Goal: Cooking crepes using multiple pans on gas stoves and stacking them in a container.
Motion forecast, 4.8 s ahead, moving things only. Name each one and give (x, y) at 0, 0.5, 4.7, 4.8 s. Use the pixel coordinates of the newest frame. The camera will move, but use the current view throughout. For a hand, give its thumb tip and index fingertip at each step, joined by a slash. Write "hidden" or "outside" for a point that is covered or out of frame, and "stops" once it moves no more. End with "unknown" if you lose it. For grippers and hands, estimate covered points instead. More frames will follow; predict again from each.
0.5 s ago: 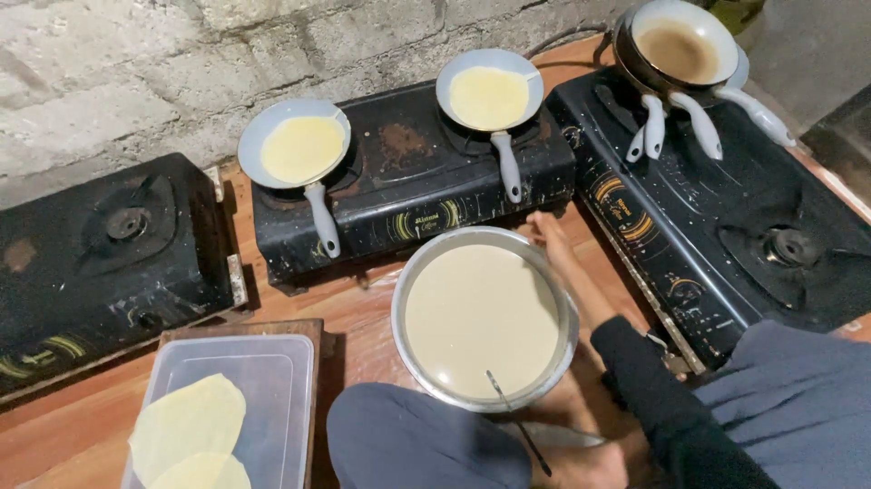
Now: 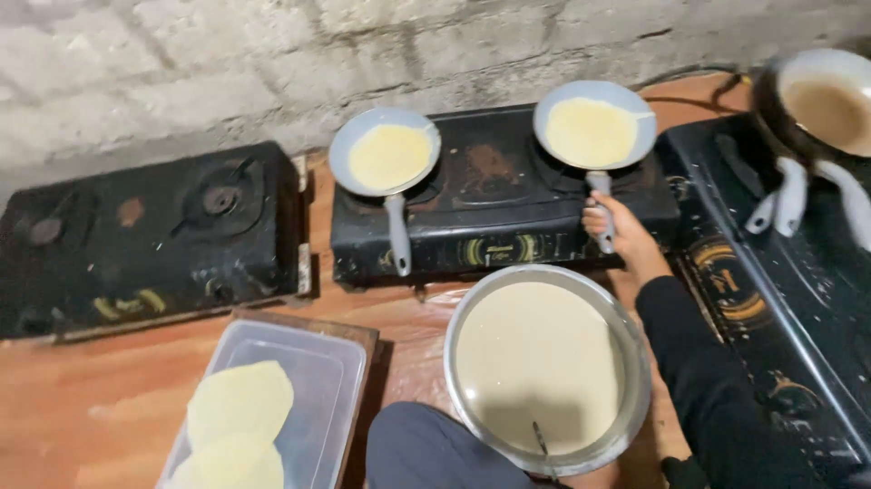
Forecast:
grey frying pan: (593, 128) (435, 199) (581, 138) (581, 138)
grey frying pan: (385, 153) (385, 153) (303, 235) (273, 292)
thin pale crepe: (591, 132) (418, 216) outside outside
thin pale crepe: (389, 156) (389, 156) (316, 228) (288, 281)
right hand: (600, 190)/(594, 202) (529, 290)/(529, 298) (361, 333)/(370, 351) (359, 389)/(371, 406)

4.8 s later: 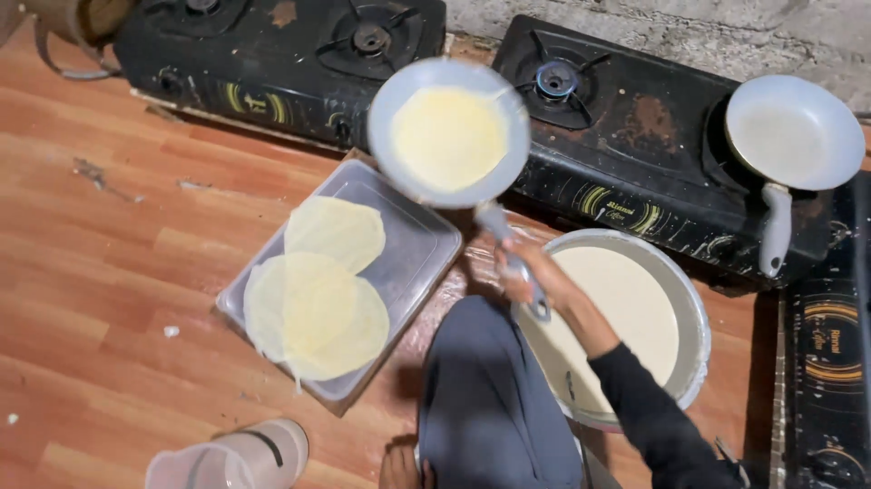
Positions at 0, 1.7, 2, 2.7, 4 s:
grey frying pan: (449, 134) (582, 51) (573, 58) (571, 67) (571, 67)
thin pale crepe: (449, 137) (348, 294) stops
right hand: (506, 244)/(508, 263) (579, 119)/(571, 133) (573, 119)/(560, 133) (399, 280)/(409, 276) (572, 323)/(581, 322)

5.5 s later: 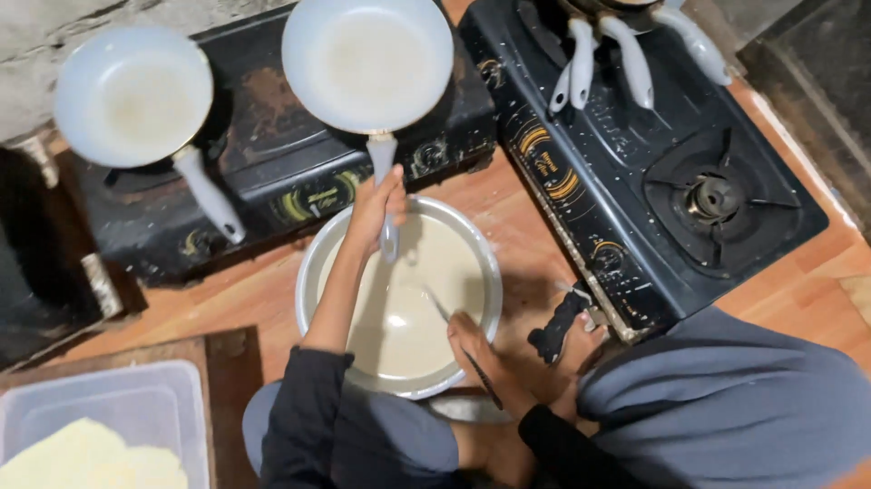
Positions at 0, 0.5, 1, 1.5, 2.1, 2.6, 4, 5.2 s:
grey frying pan: (367, 61) (343, 208) (350, 281) (375, 324) (411, 302) (384, 291) (377, 311) (403, 255)
long metal ladle: (456, 337) (483, 342) (504, 341) (499, 318) (497, 334) (494, 386) (513, 420) (652, 347)
left hand: (399, 166)/(394, 189) (374, 345)/(374, 368) (394, 401)/(401, 424) (421, 424)/(428, 440) (462, 446)/(464, 449) (443, 432)/(445, 440) (413, 424)/(420, 441) (457, 422)/(457, 430)
right hand: (460, 319)/(455, 323) (494, 339)/(489, 355) (514, 329)/(506, 343) (528, 305)/(522, 317) (527, 350)/(519, 368) (533, 401)/(522, 419) (534, 419)/(533, 445) (664, 392)/(662, 397)

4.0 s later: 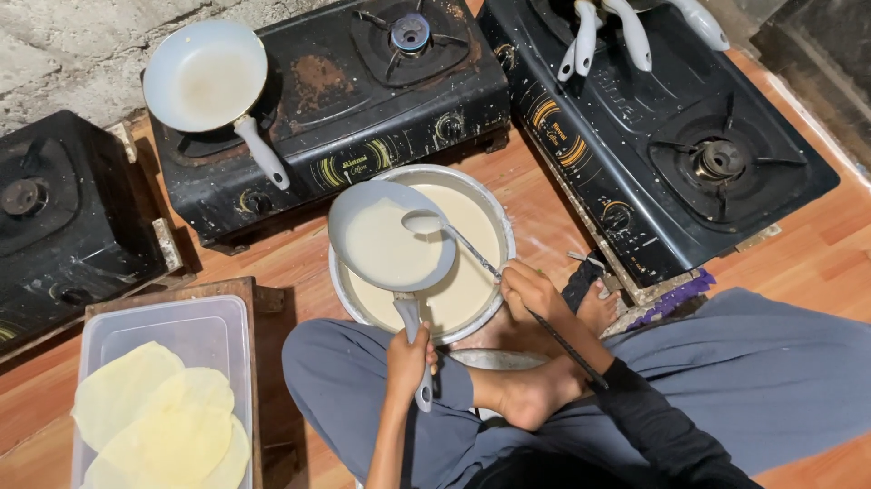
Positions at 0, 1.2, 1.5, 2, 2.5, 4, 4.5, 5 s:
grey frying pan: (392, 238) (404, 183) (362, 154) (337, 155) (343, 188) (401, 248) (410, 113) (405, 14)
long metal ladle: (490, 272) (604, 221) (571, 243) (549, 246) (556, 252) (571, 246) (556, 240) (517, 253)
left hand: (423, 325)/(430, 340) (457, 312)/(458, 321) (439, 298)/(438, 306) (410, 298)/(409, 312) (389, 311)/(388, 334) (398, 327)/(397, 342) (448, 223)/(442, 246) (456, 70)/(456, 85)
right hand: (510, 278)/(510, 299) (630, 269)/(625, 270) (598, 272)/(592, 275) (579, 272)/(575, 278) (582, 274)/(577, 278) (595, 263)/(586, 268) (584, 259)/(575, 268) (542, 273)/(531, 278)

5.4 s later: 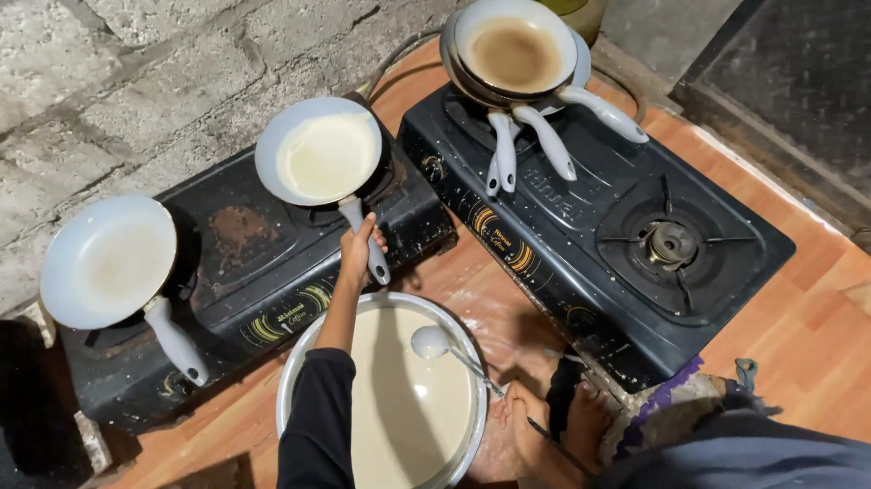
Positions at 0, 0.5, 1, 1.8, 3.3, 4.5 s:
grey frying pan: (109, 264) (109, 264) outside (205, 449) (330, 435) (287, 443)
long metal ladle: (487, 382) (466, 383) (423, 394) (436, 419) (387, 478) outside
left hand: (370, 215)/(374, 228) (217, 288)/(203, 287) (93, 342)/(103, 351) outside outside outside
right hand: (529, 394)/(546, 400) (494, 410)/(488, 422) (491, 385)/(508, 394) (439, 407)/(433, 424) (418, 486)/outside outside

